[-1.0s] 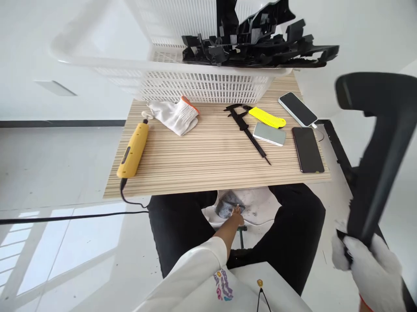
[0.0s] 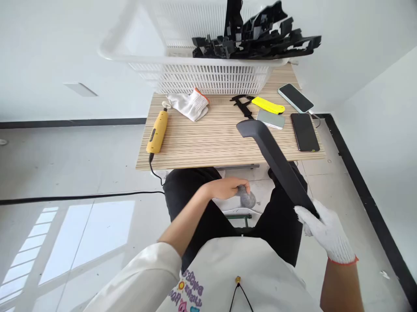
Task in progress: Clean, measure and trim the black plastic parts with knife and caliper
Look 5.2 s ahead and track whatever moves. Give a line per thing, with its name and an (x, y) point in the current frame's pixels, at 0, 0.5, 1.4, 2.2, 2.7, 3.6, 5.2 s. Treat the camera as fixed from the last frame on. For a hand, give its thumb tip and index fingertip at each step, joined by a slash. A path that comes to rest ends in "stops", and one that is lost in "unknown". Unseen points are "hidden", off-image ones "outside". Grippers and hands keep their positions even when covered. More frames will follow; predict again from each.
long black plastic trim with curved end: (280, 166) (251, 182) (232, 182) (225, 174) (222, 160) (269, 192) (219, 100)
grey cleaning cloth: (223, 190) (190, 176) (182, 139) (192, 148) (214, 147) (195, 174) (187, 130)
right hand: (295, 207)/(298, 208) (277, 210)/(281, 216) (259, 215)/(260, 222) (249, 206)/(247, 205) (251, 201)/(250, 202) (297, 195)/(293, 181) (257, 115)/(258, 106)

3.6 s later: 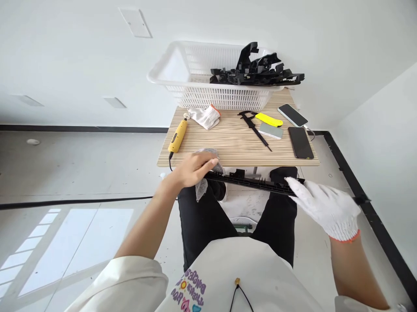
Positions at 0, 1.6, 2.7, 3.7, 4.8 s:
long black plastic trim with curved end: (267, 185) (231, 112) (219, 145) (230, 165) (231, 161)
grey cleaning cloth: (206, 171) (202, 136) stops
black caliper: (254, 128) (254, 128) (242, 137) (232, 143) (230, 146)
left hand: (217, 159)/(214, 172) (230, 217)/(233, 219) (221, 192)/(226, 186) (234, 194)/(244, 191) (238, 195)/(246, 201)
right hand: (292, 192)/(288, 179) (259, 126)/(260, 119) (248, 146)/(250, 145) (236, 156)/(242, 146) (231, 157)/(234, 158)

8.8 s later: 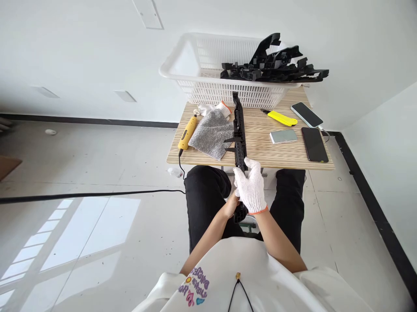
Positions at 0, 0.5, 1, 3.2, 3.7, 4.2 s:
long black plastic trim with curved end: (238, 156) (240, 156) (240, 156) (237, 136) stops
black caliper: (240, 158) (259, 150) (276, 154) (247, 171) (247, 173) (248, 170)
left hand: (245, 187)/(249, 190) (244, 193)/(250, 199) (244, 194)/(252, 194) (243, 173)/(248, 173) unknown
right hand: (236, 168)/(244, 161) (252, 163)/(263, 155) (279, 157)/(266, 157) (253, 183)/(253, 173) (247, 187)/(251, 173) (247, 186)/(253, 177)

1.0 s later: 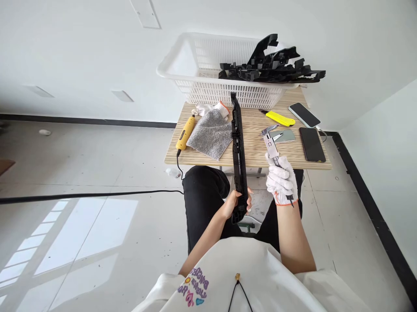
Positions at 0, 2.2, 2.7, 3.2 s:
long black plastic trim with curved end: (238, 156) (235, 137) stops
black caliper: (274, 154) (245, 171) (245, 174) (247, 171)
left hand: (242, 194)/(250, 194) (241, 173)/(246, 173) unknown
right hand: (277, 157)/(264, 157) (251, 183)/(252, 173) (245, 186)/(249, 173) (246, 186)/(251, 177)

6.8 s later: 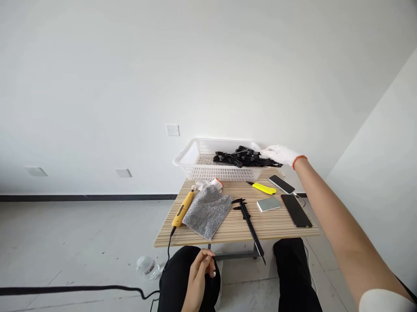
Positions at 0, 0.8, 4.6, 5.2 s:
short black plastic bracket: hidden (269, 142) (265, 189) (265, 189)
left hand: (210, 252)/(213, 258) (215, 253)/(218, 258) (212, 137)/(209, 135) (211, 122)/(209, 119)

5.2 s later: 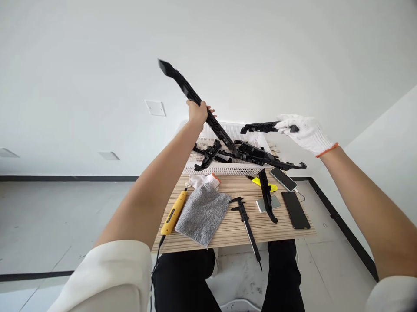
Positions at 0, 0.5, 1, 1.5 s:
long black plastic strip with pointed tip: (201, 107) (245, 139) hidden hidden
slim black plastic part: (268, 127) (271, 146) (269, 148) (267, 151)
left hand: (205, 103)/(202, 99) (250, 141)/(253, 140) (255, 121)/(256, 123) (214, 160)/(214, 159)
right hand: (282, 130)/(274, 130) (285, 157)/(273, 153) unknown

